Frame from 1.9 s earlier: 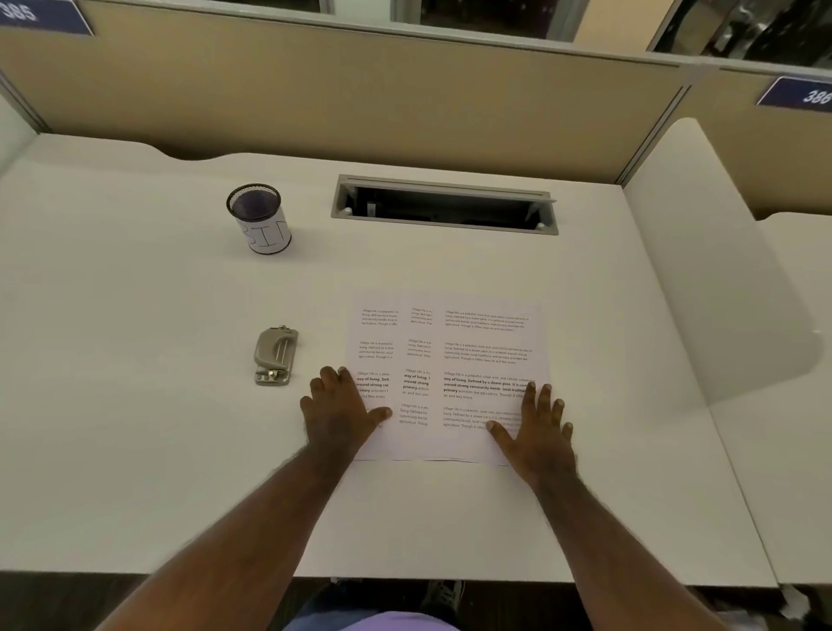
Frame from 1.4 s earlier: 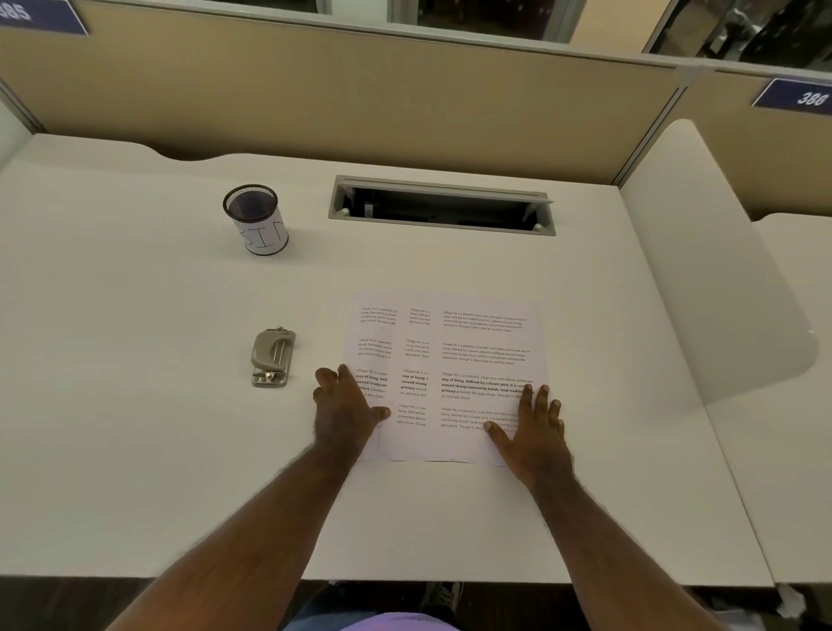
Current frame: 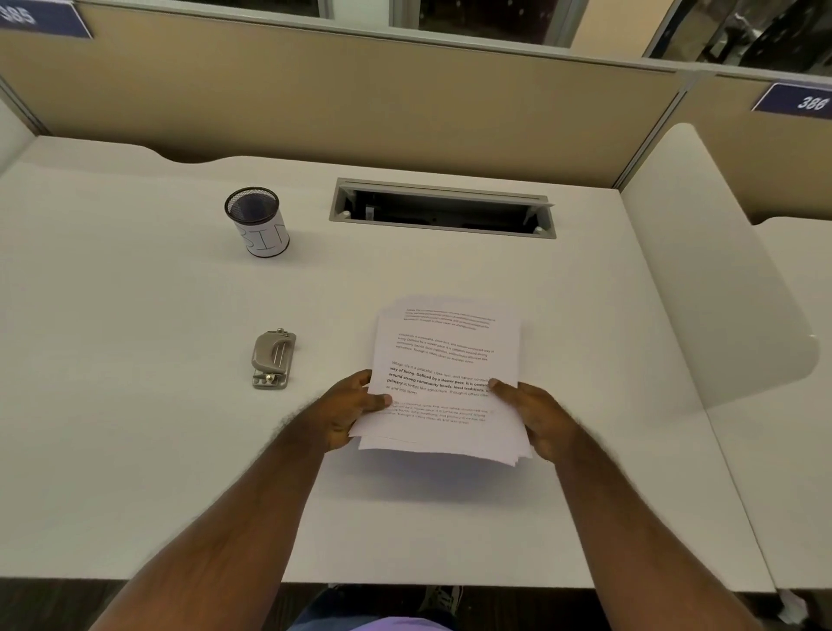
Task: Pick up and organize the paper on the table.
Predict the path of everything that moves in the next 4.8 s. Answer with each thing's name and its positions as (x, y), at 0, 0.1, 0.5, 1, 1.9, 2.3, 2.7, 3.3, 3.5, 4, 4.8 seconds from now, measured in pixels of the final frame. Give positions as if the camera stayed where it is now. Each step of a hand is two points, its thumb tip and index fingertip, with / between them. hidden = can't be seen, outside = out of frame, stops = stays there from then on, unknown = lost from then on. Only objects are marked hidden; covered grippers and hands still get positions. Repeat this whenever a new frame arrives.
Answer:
stack of printed paper sheets: (445, 377) (448, 389) (443, 329) (450, 323) (456, 325) (433, 297) (445, 315) (437, 331) (438, 340) (456, 330) (444, 327)
left hand: (391, 406)/(395, 382) (395, 410)/(400, 382) (398, 330)/(398, 311) (415, 313)/(412, 288) (422, 324)/(420, 305) (408, 315)/(403, 293) (349, 296)/(355, 288) (355, 331)/(355, 318) (356, 338)/(359, 327) (385, 359)/(389, 341) (390, 318)/(395, 303)
right hand: (489, 387)/(484, 387) (490, 394)/(485, 382) (490, 351)/(486, 335) (487, 331)/(489, 309) (486, 339)/(487, 325) (491, 363)/(493, 340) (522, 349)/(519, 332) (510, 347)/(512, 336) (509, 352)/(511, 342) (487, 348)/(487, 328) (489, 344)/(485, 331)

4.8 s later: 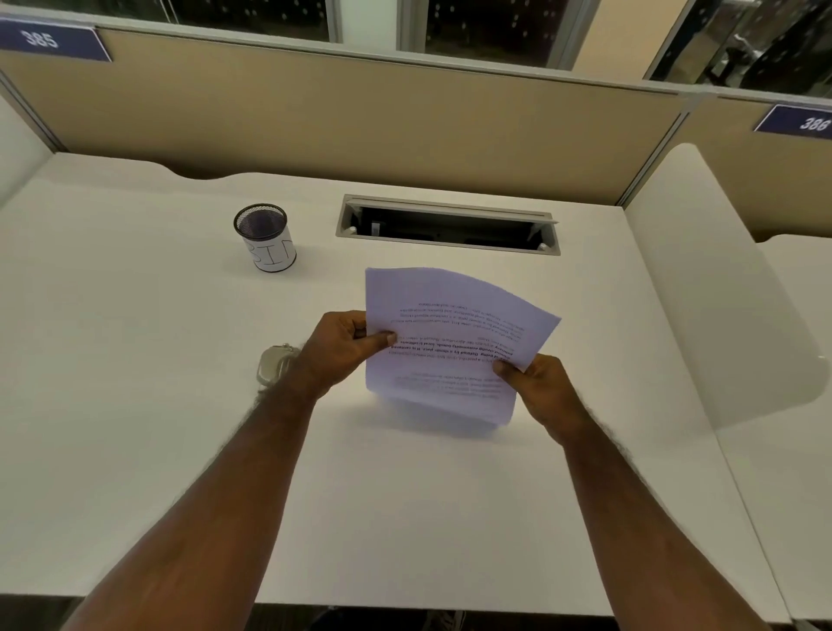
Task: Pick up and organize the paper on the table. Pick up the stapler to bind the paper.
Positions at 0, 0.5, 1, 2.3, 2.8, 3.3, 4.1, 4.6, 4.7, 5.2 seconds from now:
stack of printed paper sheets: (449, 345) (457, 331) (452, 328) (438, 352) (423, 342) (439, 339) (416, 375) stops
metal hole punch (stapler): (274, 366) (274, 366) (274, 366) (274, 366) (274, 366) (274, 366) (273, 345) (317, 342) (321, 344) (339, 351)
left hand: (394, 336)/(400, 320) (400, 319)/(406, 304) (389, 321)/(393, 307) (345, 357)/(344, 348) (347, 357)/(348, 348) (390, 405)/(393, 408) (285, 364)/(281, 369) (334, 358)/(322, 371) (337, 358)/(325, 370) (357, 363)/(341, 353)
right hand: (494, 362)/(489, 349) (503, 344)/(499, 337) (501, 346)/(521, 320) (511, 360)/(513, 355) (515, 355)/(537, 336) (470, 360)/(469, 344) (448, 386)/(447, 380) stops

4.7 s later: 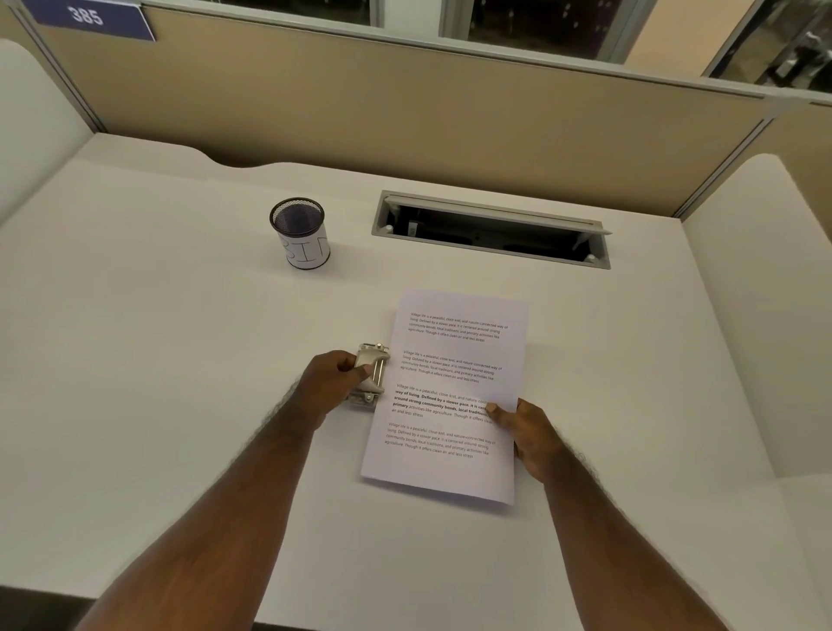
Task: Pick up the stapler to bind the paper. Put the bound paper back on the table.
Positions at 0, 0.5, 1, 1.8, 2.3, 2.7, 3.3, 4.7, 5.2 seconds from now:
stack of printed paper sheets: (450, 390) (447, 393) (445, 394) (452, 396) (470, 389) (469, 387) (515, 334) (546, 326) (585, 346)
metal hole punch (stapler): (370, 375) (384, 378) (384, 378) (363, 366) (294, 366) stops
left hand: (369, 368)/(356, 380) (390, 375)/(372, 361) (389, 379)/(381, 377) (363, 365)/(348, 370) (289, 358)/(279, 369) (289, 364)/(278, 374) (434, 334)/(439, 323) (476, 326)/(478, 323) (523, 339)/(532, 334)
right hand: (485, 407)/(483, 397) (483, 409)/(481, 400) (483, 409)/(481, 401) (488, 414)/(485, 401) (501, 415)/(499, 401) (501, 411)/(498, 396) (557, 370)/(549, 358) (600, 349)/(597, 339) (637, 359)/(635, 350)

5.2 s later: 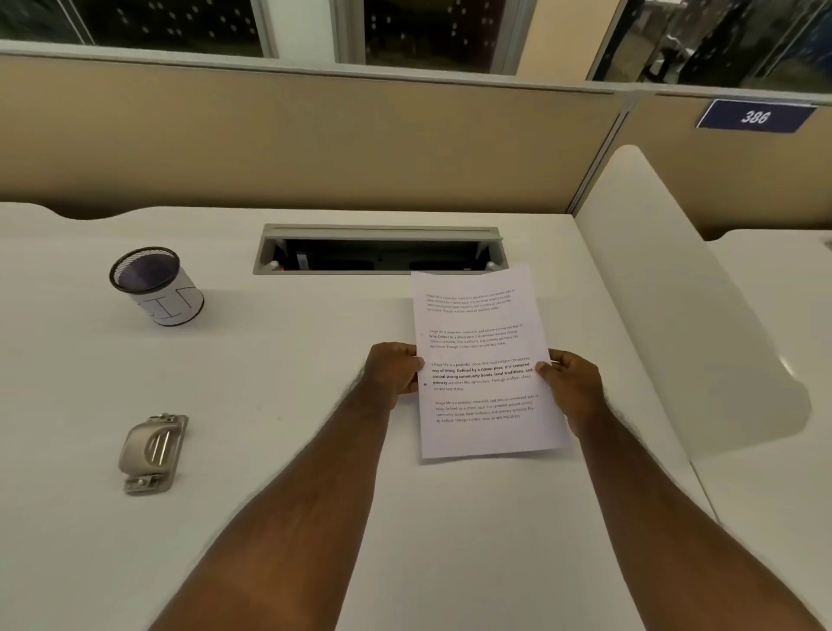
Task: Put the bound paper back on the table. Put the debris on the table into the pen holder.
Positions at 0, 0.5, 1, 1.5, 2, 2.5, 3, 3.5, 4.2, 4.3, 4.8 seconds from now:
left hand: (421, 366)/(428, 358) (423, 362)/(427, 358) (348, 376)/(360, 364) (174, 419)/(189, 392) (166, 445)/(184, 407) (188, 429)/(200, 405) (189, 400)/(195, 404) (171, 414)/(177, 416) (123, 357)/(129, 362) (110, 348)/(120, 354) (112, 292)/(123, 300)
right hand: (540, 366)/(538, 356) (543, 374)/(551, 363) (490, 395)/(487, 370) (339, 466)/(327, 441) (285, 499)/(275, 482) (267, 488)/(269, 478) (265, 466)/(270, 473) (281, 492)/(279, 498) (271, 398)/(271, 414) (258, 374)/(256, 390) (194, 298)/(190, 314)

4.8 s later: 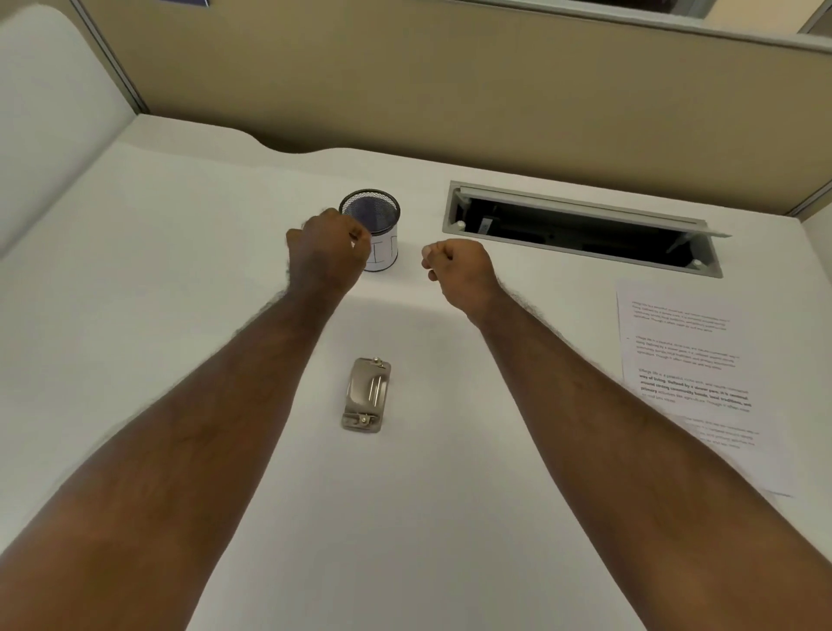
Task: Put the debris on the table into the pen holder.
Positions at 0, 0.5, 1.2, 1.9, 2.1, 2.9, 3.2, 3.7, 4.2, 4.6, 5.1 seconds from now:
tiny paper scrap: hidden hidden hidden hidden hidden hidden (418, 359) (407, 356) (410, 358) (417, 345) (419, 224)
left hand: (356, 231)/(358, 241) (347, 201)/(358, 197) (336, 275)/(332, 248) (317, 393)/(304, 359) stops
right hand: (430, 250)/(421, 266) (385, 207)/(377, 207) (496, 278)/(487, 269) (486, 413)/(482, 382) (469, 401)/(469, 374) (427, 354)/(414, 351) (439, 347)/(426, 341) (415, 354)/(406, 351) (416, 346)/(417, 355) (424, 333)/(426, 336) (421, 219)/(422, 237)

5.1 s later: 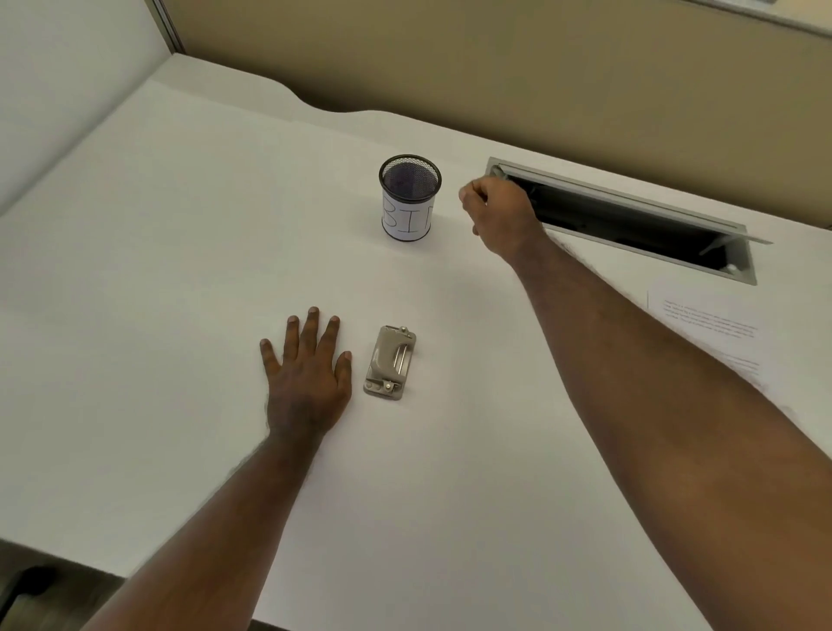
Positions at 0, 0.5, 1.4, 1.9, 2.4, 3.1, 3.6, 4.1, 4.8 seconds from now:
tiny paper scrap: (463, 195) (414, 175) hidden hidden hidden hidden hidden hidden hidden
tiny paper scrap: (442, 428) (442, 428) (442, 428) (442, 428) (442, 428) (444, 427) (440, 430) (521, 371) (431, 168)
right hand: (467, 191)/(465, 209) (420, 172)/(414, 170) (487, 325)/(512, 272) (495, 445)/(510, 405) (483, 444)/(484, 414) (456, 420)/(455, 427) (463, 431)/(459, 432) (530, 366)/(525, 377) (442, 161)/(434, 172)

